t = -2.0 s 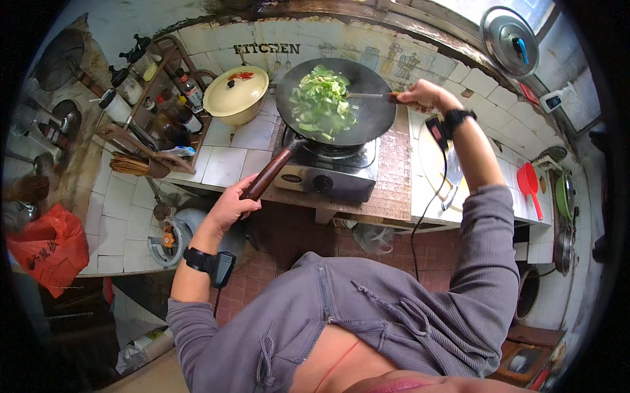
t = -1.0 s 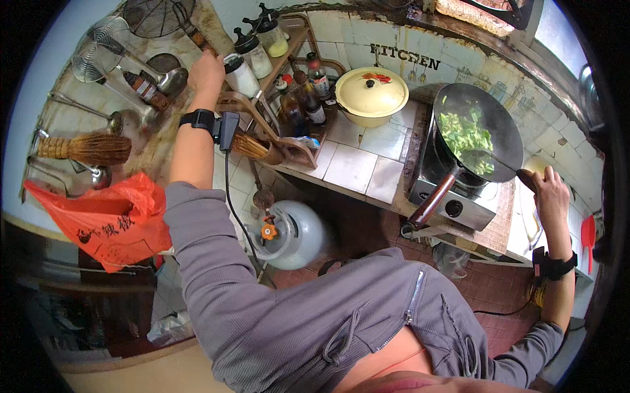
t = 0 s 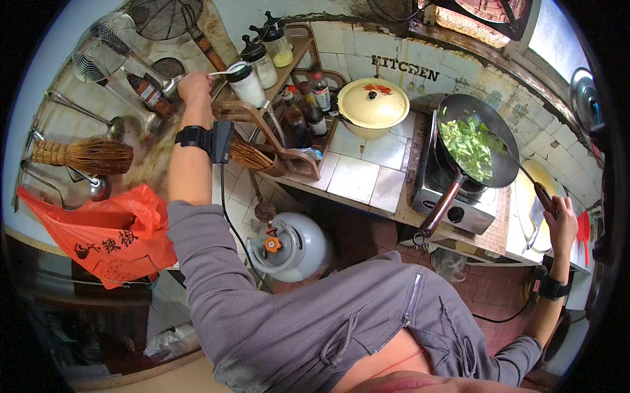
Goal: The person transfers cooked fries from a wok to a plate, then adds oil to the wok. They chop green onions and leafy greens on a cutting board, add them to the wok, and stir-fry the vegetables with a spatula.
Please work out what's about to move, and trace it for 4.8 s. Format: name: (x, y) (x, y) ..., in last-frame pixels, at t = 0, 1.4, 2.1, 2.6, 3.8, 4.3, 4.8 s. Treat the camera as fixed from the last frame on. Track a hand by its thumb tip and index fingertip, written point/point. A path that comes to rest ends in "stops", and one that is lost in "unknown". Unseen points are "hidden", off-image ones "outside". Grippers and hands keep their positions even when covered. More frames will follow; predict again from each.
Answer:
metal spatula with wooden handle: (522, 169) (509, 144) (503, 164) (503, 146) (529, 155) (503, 131) (516, 186)
small white seasoning spoon: (220, 73) (410, 45) (314, 49) (241, 67) stops
chopped green vegetables: (468, 147) (468, 147) (470, 145) (463, 136) (470, 142) (457, 142) (480, 158)
left hand: (204, 70)/(208, 72) (369, 35)/(368, 37) (213, 64)/(209, 65) (281, 120)/(269, 102) (432, 228)/(429, 211) stops
right hand: (550, 216)/(556, 198) (527, 173)/(532, 167) (532, 179)/(534, 177) (525, 163)/(530, 168) (555, 158)/(561, 163) (529, 158)/(533, 148) (554, 202)/(551, 192)

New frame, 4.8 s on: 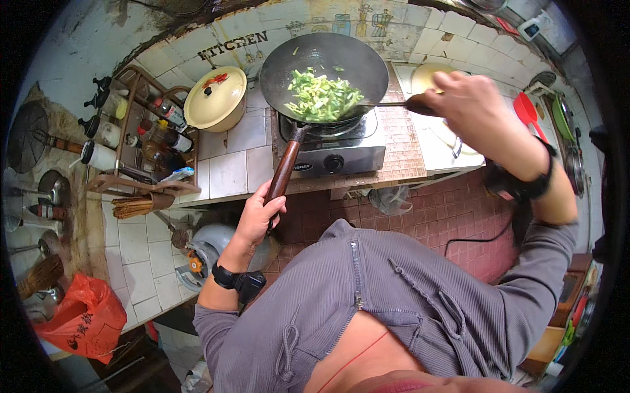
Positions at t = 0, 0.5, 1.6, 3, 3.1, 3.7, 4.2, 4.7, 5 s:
metal spatula with wooden handle: (384, 104) (364, 86) (369, 93) stops
red plastic water ladle: (527, 111) (527, 111) (526, 112) (551, 211) (554, 200) (560, 218) (549, 231) (546, 225) (559, 214)
black wok with wooden handle: (324, 81) (323, 78) (305, 74) hidden hidden hidden hidden hidden (325, 80)
left hand: (284, 198)/(283, 181) (279, 200)/(278, 185) (261, 220)/(238, 231) (509, 142)/(508, 127) (529, 156)/(530, 143) (537, 164)/(537, 155) (522, 186)/(518, 178) (532, 207)/(528, 200) (527, 216)/(523, 209)
right hand: (440, 101)/(430, 91) (392, 123)/(393, 106) (526, 128)/(524, 130) (541, 240)/(536, 227) (543, 230)/(538, 220) (548, 230)/(547, 230) (539, 234)/(538, 236) (537, 233)/(536, 233) (546, 231)/(546, 229)

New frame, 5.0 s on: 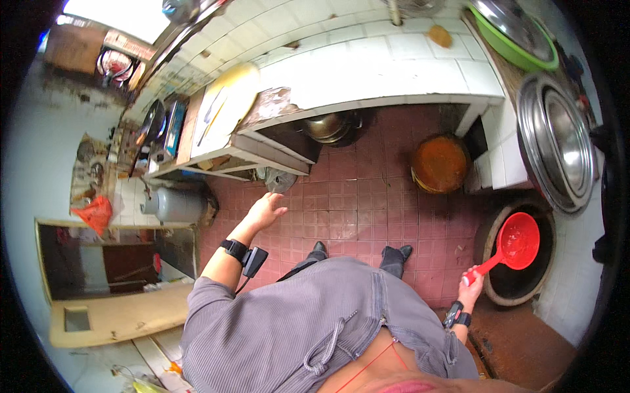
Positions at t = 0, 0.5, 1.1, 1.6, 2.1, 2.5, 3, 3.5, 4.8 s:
metal spatula with wooden handle: (143, 133) (143, 133) (143, 133) (143, 133) (143, 133) (143, 133) (143, 133) (143, 133) (127, 140)
red plastic water ladle: (513, 246) (273, 142) (119, 126) (121, 117) (121, 117) (155, 94) (266, 67) (143, 117) (143, 117)
chopped green vegetables: (158, 125) (158, 125) (158, 125) (158, 125) (158, 125) (158, 125) (158, 125) (158, 125) (146, 135)
left hand: (283, 210)/(281, 198) (202, 234)/(201, 233) (165, 216)/(162, 213) (150, 207)/(149, 206) (143, 187)/(142, 185) (140, 185)/(141, 182) (131, 181)/(136, 181) (136, 175)/(140, 167) (139, 176)/(141, 165)
right hand: (475, 271)/(479, 266) (319, 190)/(322, 179) (159, 118)/(162, 113) (154, 113)/(157, 106) (151, 118)/(155, 114) (188, 104)/(189, 106) (288, 79)/(291, 82) (151, 146)/(146, 138) (130, 134)/(130, 131)

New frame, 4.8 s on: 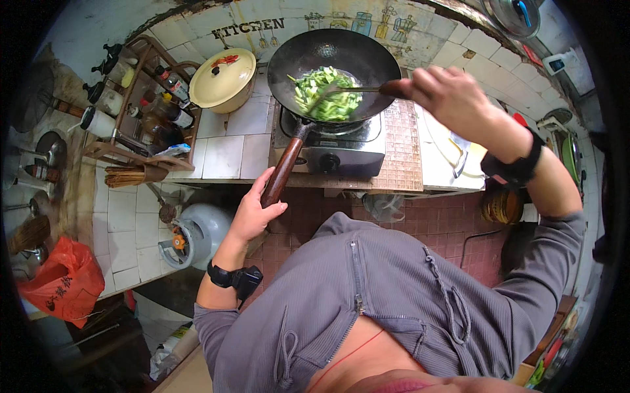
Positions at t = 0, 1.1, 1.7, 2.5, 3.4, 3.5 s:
metal spatula with wooden handle: (362, 89) (371, 82) (365, 69) (393, 96) (421, 92) (417, 93)
chopped green vegetables: (327, 94) (325, 78) (313, 74) (330, 95) (335, 88) (335, 88)
left hand: (286, 207)/(275, 171) (272, 201)/(266, 167) stops
right hand: (426, 96)/(407, 78) (411, 74)/(410, 70) (403, 82)/(412, 79) (461, 109)/(440, 88) (481, 96)/(454, 75) (470, 95)/(445, 75)

